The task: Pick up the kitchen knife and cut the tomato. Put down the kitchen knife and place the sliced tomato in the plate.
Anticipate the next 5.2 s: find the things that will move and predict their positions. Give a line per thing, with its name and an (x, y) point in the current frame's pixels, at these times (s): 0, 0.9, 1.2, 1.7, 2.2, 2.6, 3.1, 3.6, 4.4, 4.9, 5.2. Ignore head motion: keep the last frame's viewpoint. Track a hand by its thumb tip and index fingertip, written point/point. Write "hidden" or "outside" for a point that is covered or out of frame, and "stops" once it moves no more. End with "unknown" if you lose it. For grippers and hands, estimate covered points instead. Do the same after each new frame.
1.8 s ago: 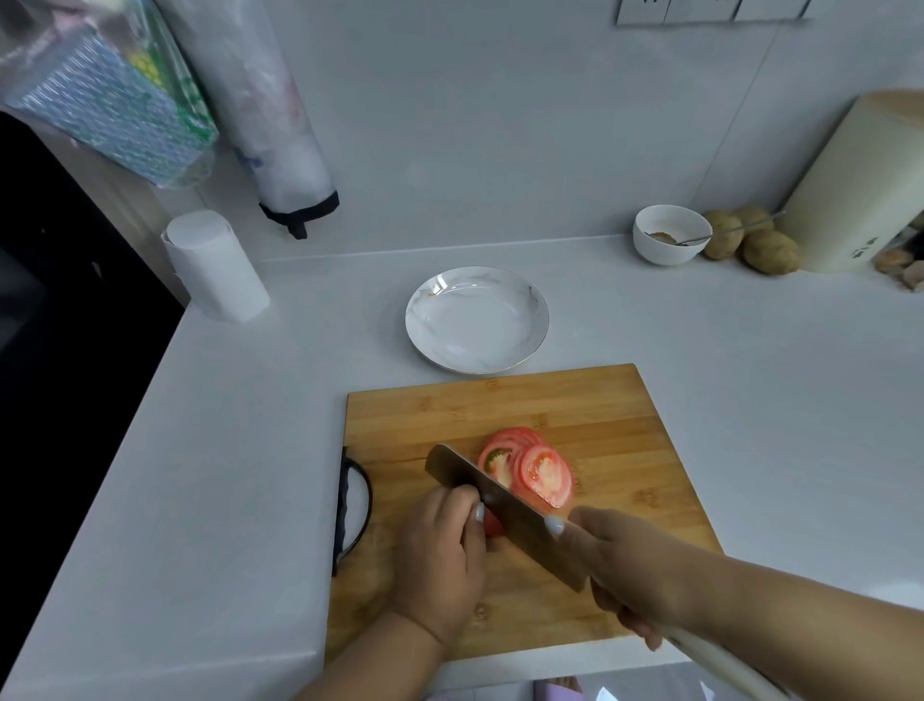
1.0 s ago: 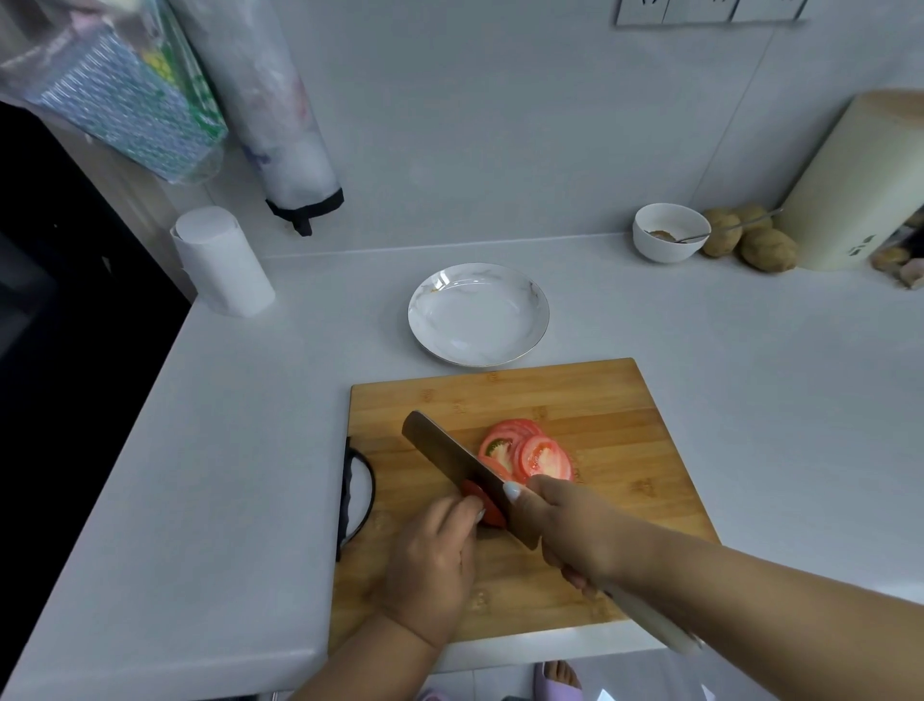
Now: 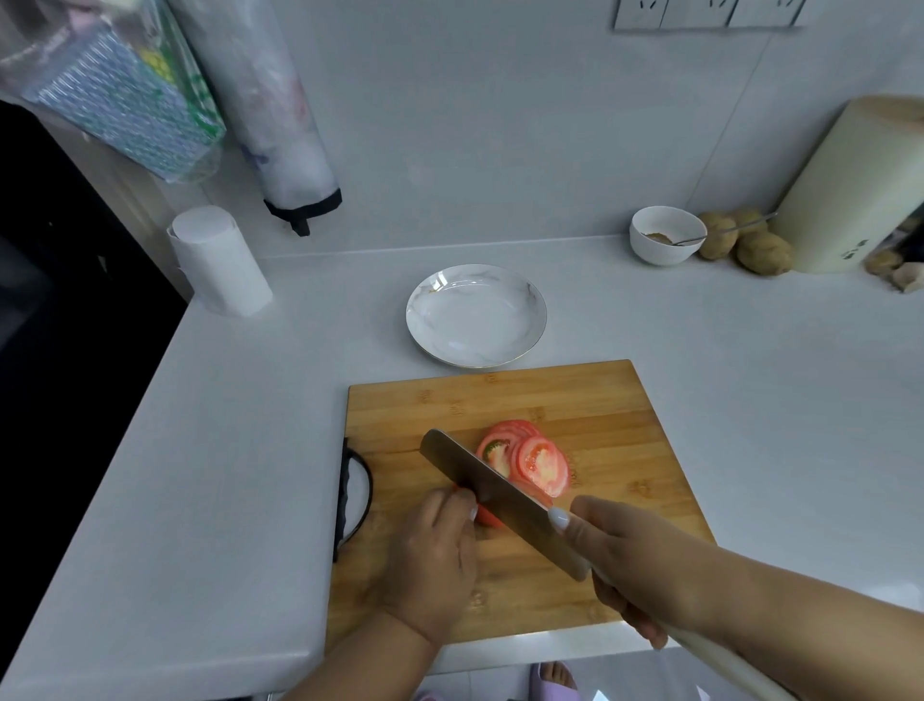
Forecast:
kitchen knife with white handle: (556, 542) (516, 521) (506, 525) (513, 513) (560, 457) (572, 458) (635, 435) (633, 441) (614, 437) stops
bunch of red tomato slices: (488, 512) (488, 514) (485, 512) (495, 518) (506, 501) (506, 501) (506, 501) (506, 501) (488, 487) stops
small tomato end slice: hidden (490, 467) (490, 467) (490, 467) (532, 467) (543, 472) (508, 418) (495, 428) (440, 474) (451, 489) (457, 493)
left hand: (472, 509)/(482, 506) (477, 520)/(489, 510) (473, 521)/(486, 513) (484, 521)/(491, 515) (482, 482)/(470, 453) (535, 473)/(528, 474) (492, 411)/(497, 411) (479, 419)/(484, 416) (425, 465)/(433, 465) (492, 529)/(473, 492) (488, 515)/(472, 488)
right hand: (540, 509)/(567, 559) (495, 483)/(513, 518) (485, 484)/(505, 524) (499, 471)/(509, 510) (565, 485)/(579, 457) (574, 482)/(587, 439) (645, 457)/(650, 447) (619, 469)/(629, 464) (484, 541)/(501, 460) (489, 548)/(498, 488) (488, 513)/(501, 479)

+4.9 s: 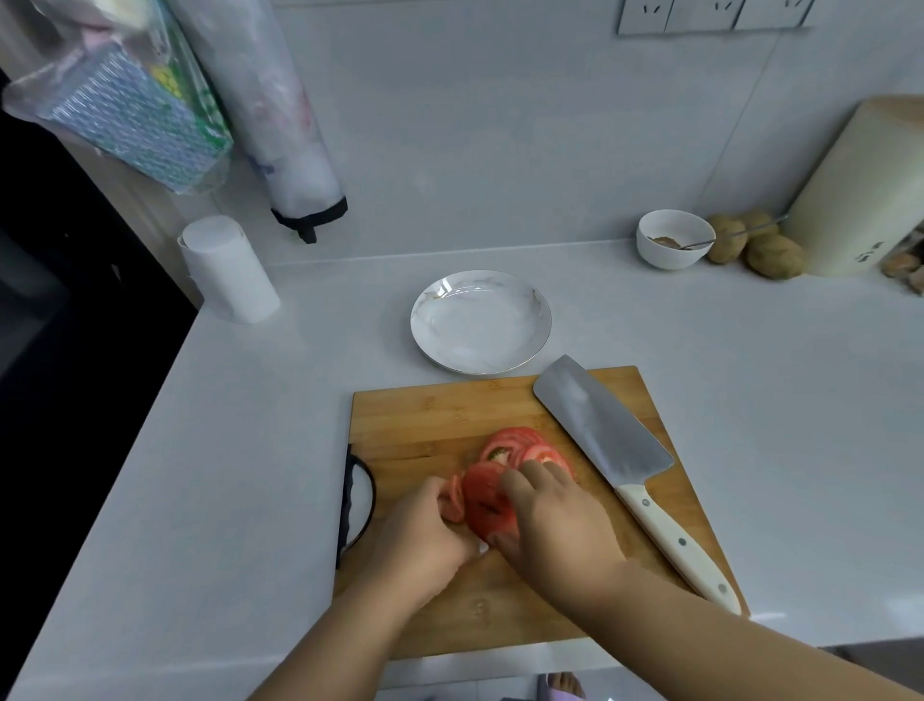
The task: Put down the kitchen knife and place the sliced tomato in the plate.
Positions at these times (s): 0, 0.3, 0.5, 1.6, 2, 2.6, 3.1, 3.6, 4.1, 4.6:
bunch of red tomato slices: (488, 500) (492, 497) (495, 490) (501, 331) (485, 332) (484, 341) (475, 346) stops
small tomato end slice: (453, 497) (459, 501) (462, 494) (460, 331) (466, 305) stops
tomato slice with green seeds: (504, 462) (504, 462) (504, 462) (504, 462) (504, 462) (504, 462) (504, 462) (504, 462) (510, 468) (481, 380)
round tomato slice with pale center: (546, 461) (546, 461) (546, 461) (546, 461) (546, 461) (546, 461) (546, 461) (546, 461) (547, 489) (535, 392)
left hand: (494, 538)/(475, 501) (490, 524)/(474, 496) (490, 522)/(480, 490) (485, 354)/(486, 330) (466, 345)/(452, 321) (487, 354)/(472, 334) (488, 332)/(441, 299) (515, 416)/(505, 390) (510, 479)/(504, 449) (477, 389)/(474, 380)
right hand: (492, 558)/(500, 496) (490, 521)/(504, 487) (494, 518)/(505, 504) (500, 334)/(508, 326) (497, 319)/(500, 314) (490, 343)/(495, 328) (494, 327)/(503, 312) (538, 426)/(529, 399) (549, 474)/(553, 458) (543, 389)/(555, 385)

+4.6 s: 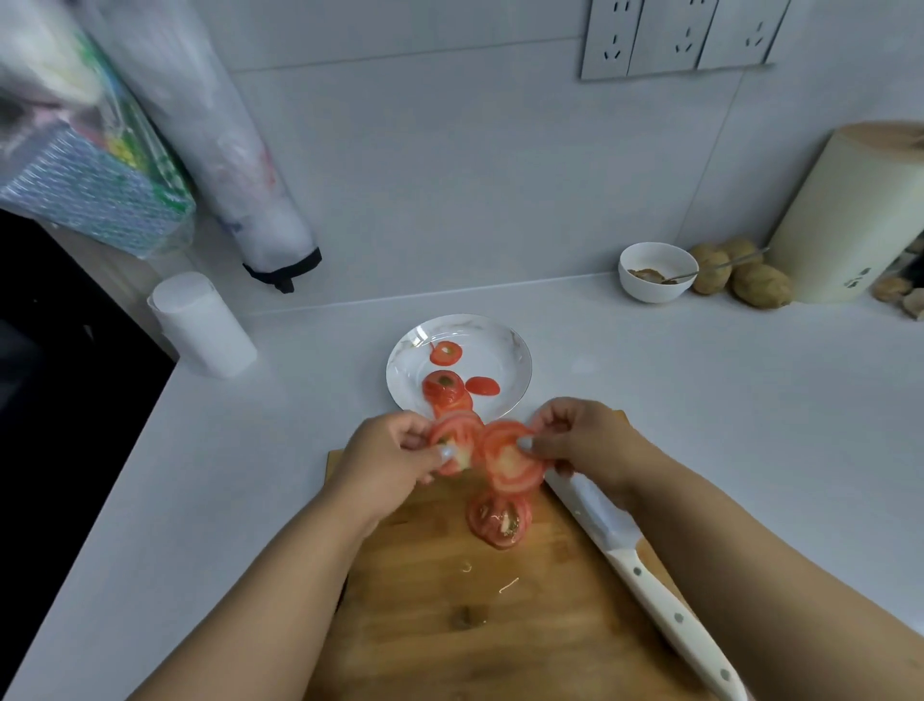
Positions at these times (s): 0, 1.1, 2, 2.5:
tomato slice with green seeds: (455, 441) (458, 359) stops
round tomato slice with pale center: (510, 455) (488, 380) stops
stacked tomato slices: (500, 516) (500, 516) (496, 515) (479, 420)
left hand: (449, 451)/(447, 441) (452, 379)/(452, 370) (486, 538)/(487, 493) (447, 436)/(442, 406)
right hand: (519, 449)/(531, 445) (499, 378)/(501, 364) (506, 508)/(508, 488) (485, 420)/(490, 417)

